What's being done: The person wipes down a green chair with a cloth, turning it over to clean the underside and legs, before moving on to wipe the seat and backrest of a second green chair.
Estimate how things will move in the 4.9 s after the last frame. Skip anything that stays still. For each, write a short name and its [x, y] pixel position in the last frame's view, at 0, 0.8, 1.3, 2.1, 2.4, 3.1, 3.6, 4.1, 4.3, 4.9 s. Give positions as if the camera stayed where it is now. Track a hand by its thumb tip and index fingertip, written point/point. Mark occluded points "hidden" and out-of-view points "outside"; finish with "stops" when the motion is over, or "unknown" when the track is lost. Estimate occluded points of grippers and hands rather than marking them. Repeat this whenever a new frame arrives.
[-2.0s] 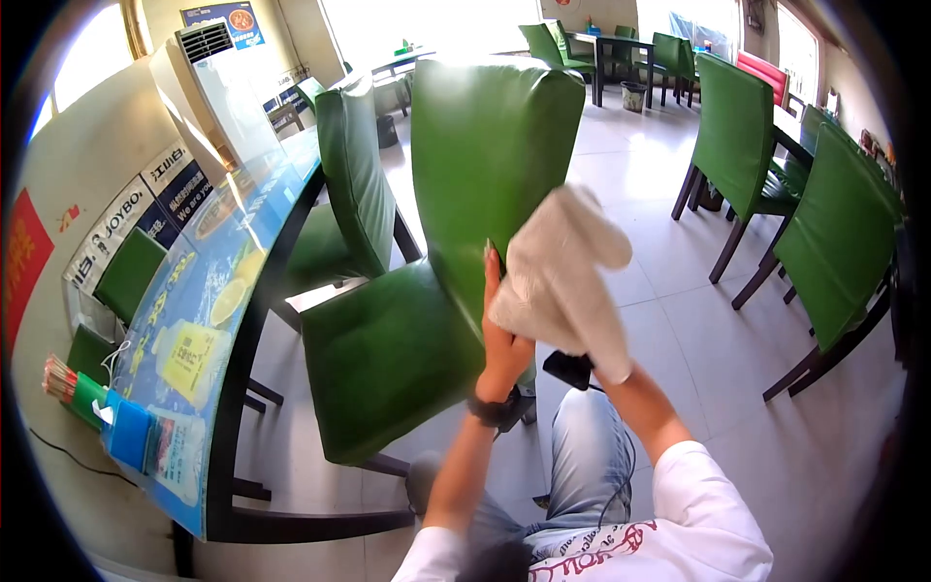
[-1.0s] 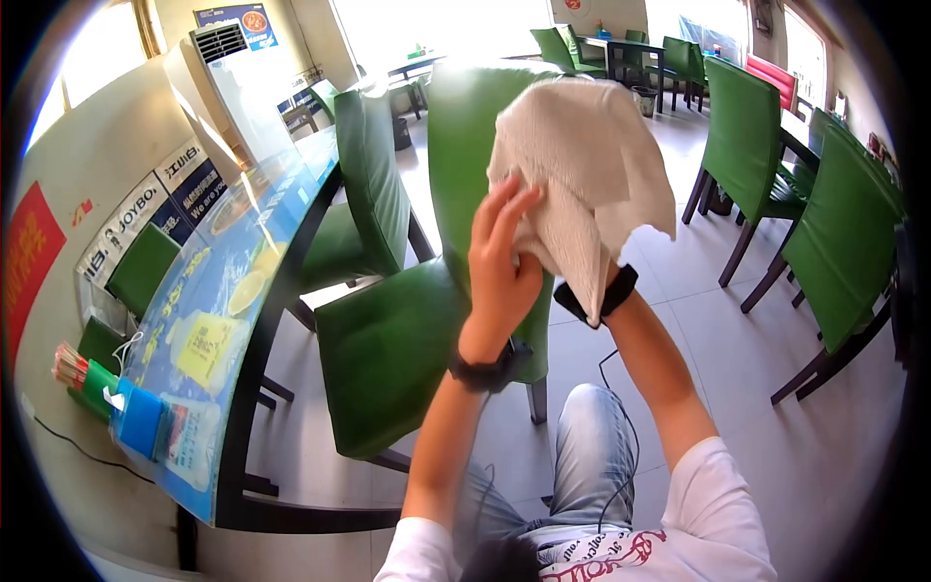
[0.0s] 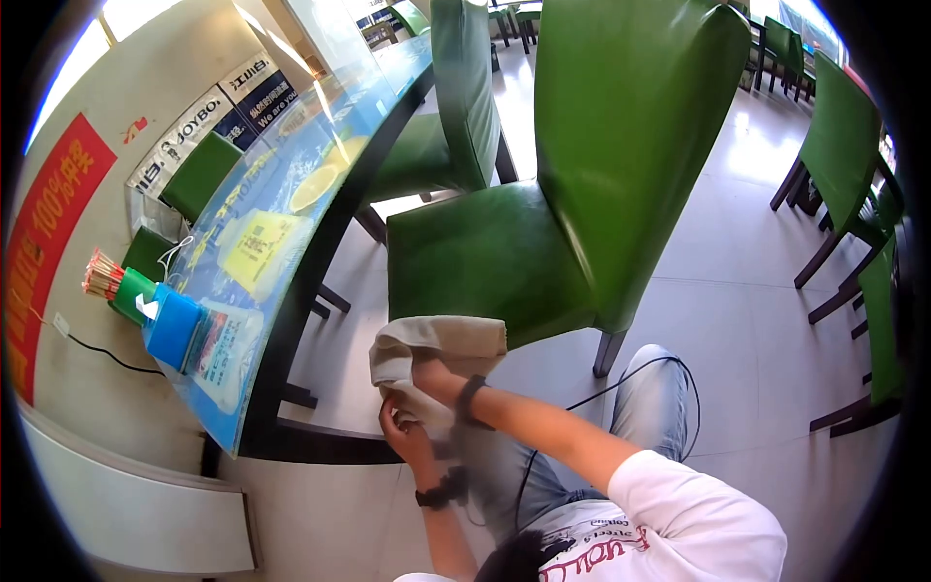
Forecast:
beige cleaning cloth: [431, 354] [535, 322] [443, 328] [507, 289] [482, 277] [534, 278] [581, 270] [564, 343] [564, 338] [555, 264]
green padded chair: [567, 240] [567, 240] [567, 240] [567, 240] [567, 240] [577, 224] [599, 212] [612, 219] stops
left hand: [409, 422]/[397, 396] [512, 395]/[513, 358] [438, 365]/[403, 336] [426, 314]/[402, 298] [424, 312]/[401, 299] [441, 318]/[415, 306] [527, 343]/[491, 333] [530, 356]/[518, 340] [519, 355]/[514, 343] [393, 240]/[406, 231]
right hand: [396, 368]/[392, 347] [520, 325]/[509, 319] [420, 348]/[421, 343] [493, 282]/[494, 259] [458, 287]/[462, 264] [553, 292]/[547, 275] [594, 283]/[591, 266] [573, 369]/[574, 336] [595, 327]/[604, 287] [598, 198]/[615, 193]

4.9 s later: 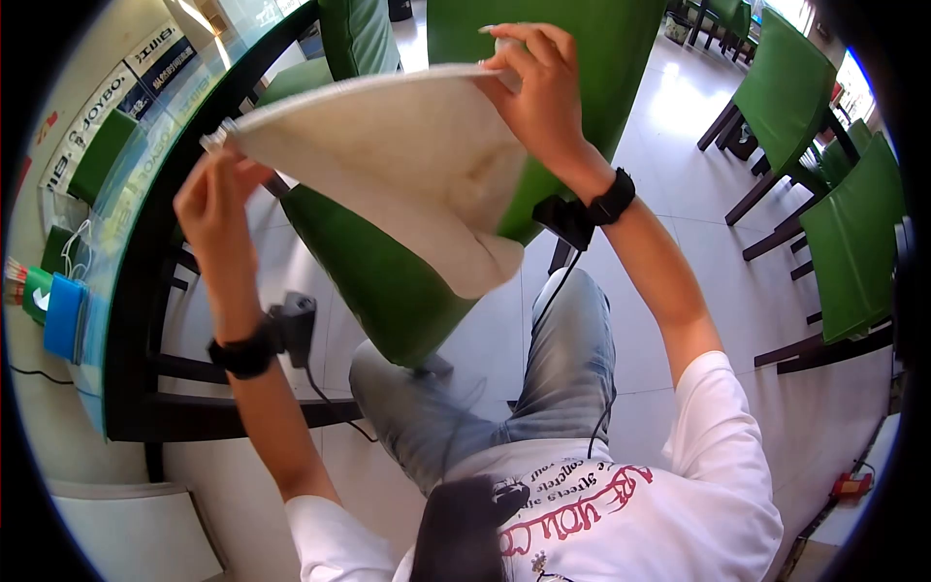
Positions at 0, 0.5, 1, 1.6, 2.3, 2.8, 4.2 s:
beige cleaning cloth: [415, 160] [377, 232] [381, 234] [372, 242] [378, 238] [370, 246] [437, 267]
left hand: [219, 156]/[239, 146] [310, 214]/[312, 232] [381, 241]/[380, 264] [372, 241]/[381, 263] [360, 240]/[376, 252] [350, 241]/[366, 252] [377, 302]/[357, 274]
right hand: [470, 81]/[491, 74] [524, 297]/[528, 280] [564, 345]/[560, 334] [568, 287]/[571, 279] [621, 251]/[631, 249] [440, 199]/[440, 186] [494, 281]/[470, 235]

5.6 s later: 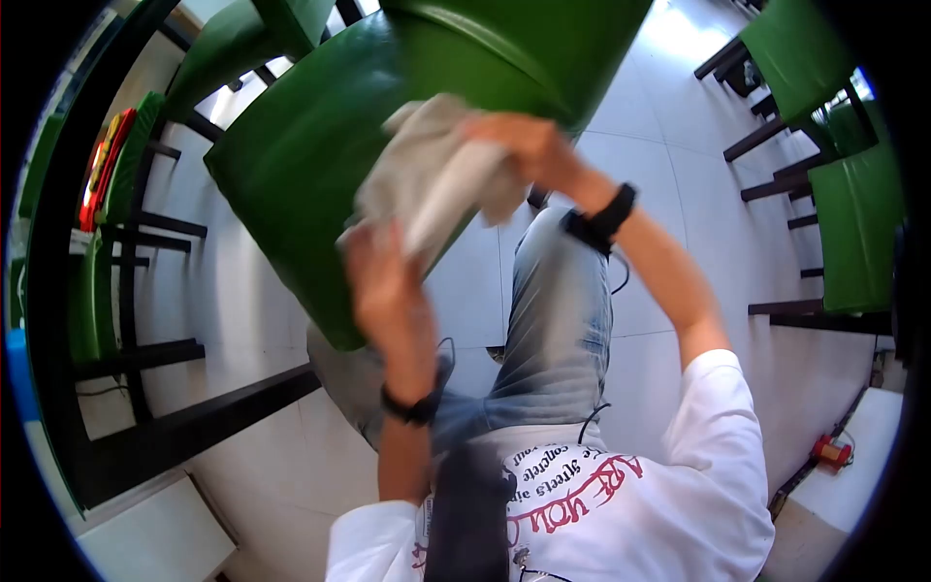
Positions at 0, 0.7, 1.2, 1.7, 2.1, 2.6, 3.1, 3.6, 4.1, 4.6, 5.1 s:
beige cleaning cloth: [432, 175] [395, 201] [381, 181] [416, 216] [365, 384] [449, 138] [447, 122] [459, 66] [361, 175] [347, 166] [449, 21]
left hand: [412, 255]/[393, 223] [334, 302]/[327, 269] [332, 279]/[313, 248] [368, 339]/[346, 310] [436, 390]/[418, 353] [331, 257]/[290, 220] [341, 256]/[296, 223] [344, 263]/[295, 230] [313, 277]/[281, 242] [323, 286]/[280, 254] [294, 228]/[241, 215]
right hand: [492, 157]/[468, 142] [455, 201]/[392, 164] [414, 198]/[388, 190] [419, 263]/[392, 220] [414, 435]/[377, 350] [447, 187]/[400, 152] [418, 160]/[390, 107] [439, 86]/[413, 43] [356, 176]/[327, 149] [343, 185]/[315, 151] [424, 30]/[411, 14]

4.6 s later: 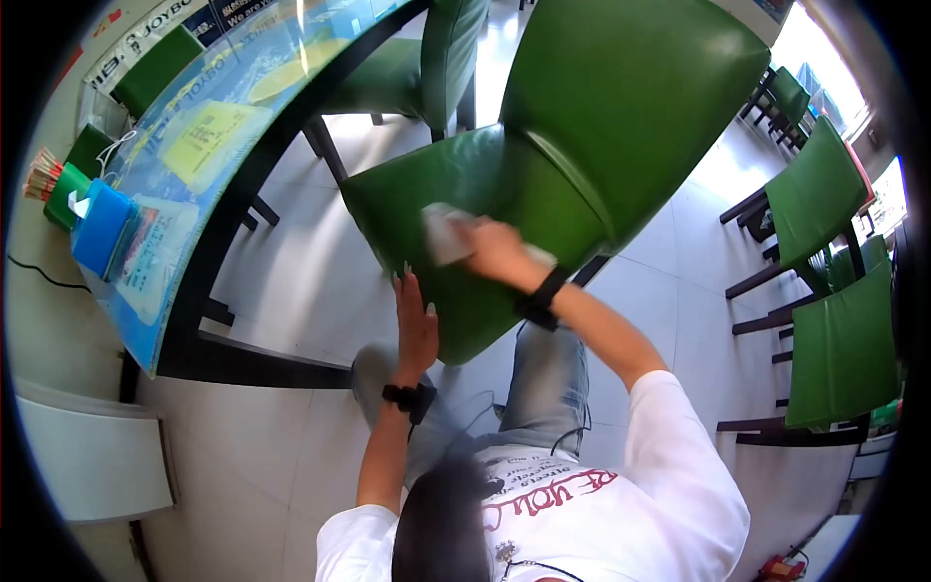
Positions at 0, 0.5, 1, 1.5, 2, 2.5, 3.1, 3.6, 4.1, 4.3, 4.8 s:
beige cleaning cloth: [473, 242] [552, 160] [459, 236] [444, 216] [416, 199] [446, 254] [399, 165] [443, 232] [499, 283] [489, 224] [497, 150]
left hand: [435, 309]/[412, 278] [426, 265]/[387, 239] [407, 265]/[389, 238] [408, 265]/[384, 239] [372, 221]/[375, 191] [406, 291]/[395, 257] [357, 175]/[360, 180] [401, 231]/[409, 212] [476, 301]/[463, 257] [442, 225]/[422, 192] [414, 207]/[393, 179]
right hand: [466, 252]/[456, 223] [535, 160]/[530, 144] [453, 244]/[441, 213] [445, 235]/[443, 202] [396, 217]/[385, 194] [441, 276]/[405, 257] [378, 181]/[367, 162] [429, 248]/[416, 209] [484, 305]/[483, 259] [453, 230]/[469, 210] [472, 145]/[488, 122]

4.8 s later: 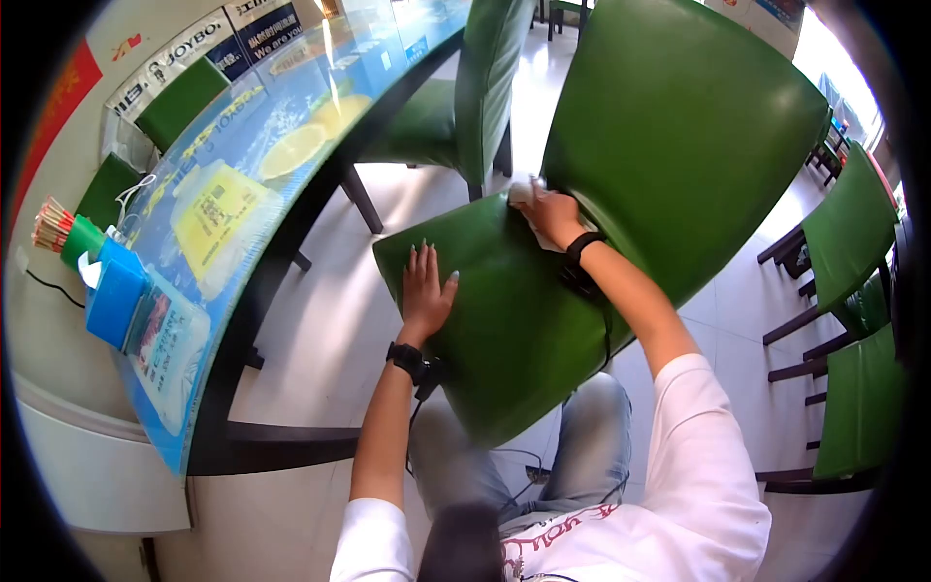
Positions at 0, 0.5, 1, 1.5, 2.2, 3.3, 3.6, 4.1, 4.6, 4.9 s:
beige cleaning cloth: [541, 214] [532, 334] [615, 270] [647, 242] [661, 360] [562, 417] [532, 306] [514, 441] [500, 298] [486, 379]
green padded chair: [594, 236] [594, 236] [597, 228] [604, 210] [611, 278] [603, 305] stops
left hand: [453, 280]/[430, 248] [448, 276]/[429, 246] [417, 246]/[394, 222] [452, 281]/[420, 278] [543, 479]/[533, 439] [528, 440]/[541, 419] [508, 326]/[498, 302] [505, 425]/[503, 430] [483, 323]/[470, 305] [465, 366]/[464, 353]
right hand: [514, 209]/[531, 182] [516, 359]/[499, 315] [608, 280]/[622, 249] [643, 244]/[648, 225] [646, 364]/[646, 344] [580, 408]/[562, 398] [525, 305]/[517, 283] [527, 448]/[515, 427] [502, 296]/[505, 271] [498, 383]/[496, 367]

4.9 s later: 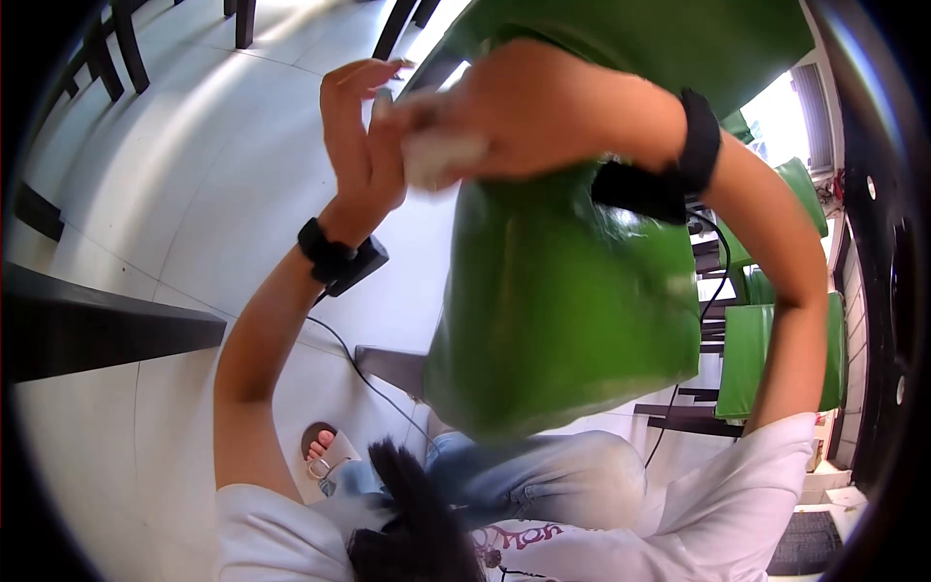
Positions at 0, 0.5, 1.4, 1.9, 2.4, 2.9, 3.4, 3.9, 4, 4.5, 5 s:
beige cleaning cloth: [436, 145] [641, 393] [598, 316] [539, 361] [605, 387] [705, 362] [545, 260] [599, 278] [656, 298] [626, 310] [512, 279]
left hand: [395, 105]/[406, 74] [579, 506]/[593, 473] [571, 332]/[568, 286] [521, 394]/[539, 312] [599, 375]/[642, 326] [662, 376]/[690, 372] [552, 342]/[576, 332] [595, 371]/[617, 343] [630, 373]/[649, 354] [617, 370]/[633, 358] [531, 380]/[539, 331]
right hand: [465, 157]/[460, 128] [588, 460]/[603, 455] [577, 323]/[583, 338] [519, 370]/[524, 356] [558, 425]/[576, 363] [661, 351]/[668, 333] [528, 302]/[544, 285] [596, 325]/[620, 307] [623, 336]/[665, 317] [582, 338]/[604, 320] [490, 313]/[509, 298]

